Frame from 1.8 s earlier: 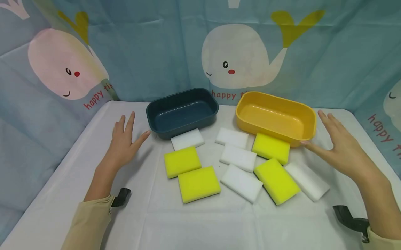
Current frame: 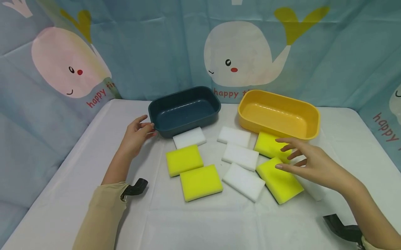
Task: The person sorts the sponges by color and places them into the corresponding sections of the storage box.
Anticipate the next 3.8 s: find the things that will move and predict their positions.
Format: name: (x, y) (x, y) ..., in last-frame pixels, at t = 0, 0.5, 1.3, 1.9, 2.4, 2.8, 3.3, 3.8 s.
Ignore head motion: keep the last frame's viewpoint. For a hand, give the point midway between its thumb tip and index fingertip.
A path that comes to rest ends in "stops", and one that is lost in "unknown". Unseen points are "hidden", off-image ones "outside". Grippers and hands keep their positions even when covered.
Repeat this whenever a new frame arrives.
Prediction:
yellow sponge: (280, 181) (280, 181) (278, 181) (278, 181) (278, 181) (279, 179) (277, 177) (270, 169)
right hand: (275, 155) (272, 162) (265, 172) (263, 177) (265, 176) (267, 173) (265, 172) (259, 164)

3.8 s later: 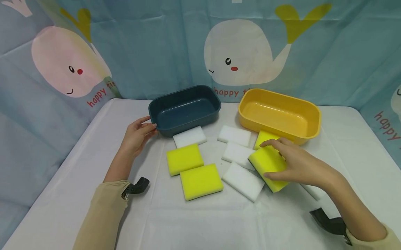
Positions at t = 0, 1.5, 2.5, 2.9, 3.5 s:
yellow sponge: (271, 168) (236, 137) (217, 123) (211, 116) (205, 104)
right hand: (259, 164) (225, 132) (205, 117) (200, 109) (193, 96)

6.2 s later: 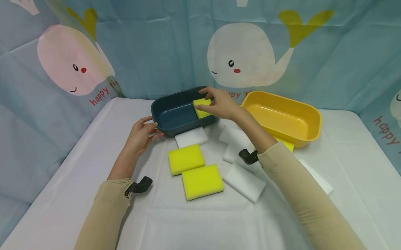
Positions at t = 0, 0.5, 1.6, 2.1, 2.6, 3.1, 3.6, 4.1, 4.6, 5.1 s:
yellow sponge: (203, 182) (203, 182) (203, 182) (203, 182) (203, 182) (203, 182) (203, 182) (204, 184) (205, 182) (207, 174)
right hand: (194, 100) (194, 110) (196, 143) (198, 156) (197, 167) (198, 180) (200, 185) (201, 185) (202, 182) (205, 174)

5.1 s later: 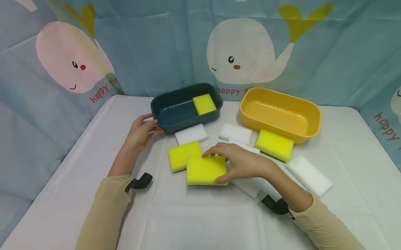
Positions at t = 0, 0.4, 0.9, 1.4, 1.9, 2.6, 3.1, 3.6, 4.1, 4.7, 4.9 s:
yellow sponge: (207, 171) (207, 166) (208, 160) (206, 151) (202, 140) (195, 127) (191, 116) (186, 109) (182, 105) (180, 103) (180, 102)
right hand: (205, 171) (205, 164) (206, 159) (205, 150) (200, 139) (195, 126) (191, 114) (185, 108) (181, 104) (178, 103) (177, 102)

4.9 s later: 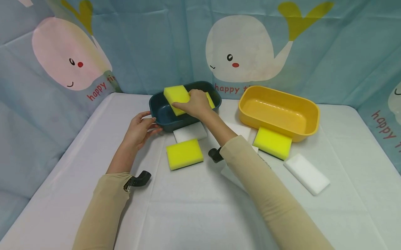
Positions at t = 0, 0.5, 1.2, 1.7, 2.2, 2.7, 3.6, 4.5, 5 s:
yellow sponge: (179, 100) (176, 111) stops
right hand: (176, 100) (176, 97) (174, 103) (173, 114) (173, 128) (172, 141) (179, 153) (182, 152) (182, 151)

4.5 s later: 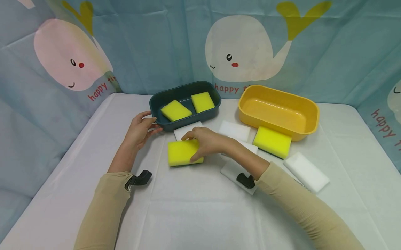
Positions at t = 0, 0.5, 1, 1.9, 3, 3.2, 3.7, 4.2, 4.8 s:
yellow sponge: (185, 153) (186, 152) (188, 150) (192, 138) (196, 120) (197, 116) (196, 108) (196, 100) (198, 96)
right hand: (182, 151) (182, 151) (184, 149) (189, 137) (195, 118) (195, 115) (195, 106) (195, 98) (197, 93)

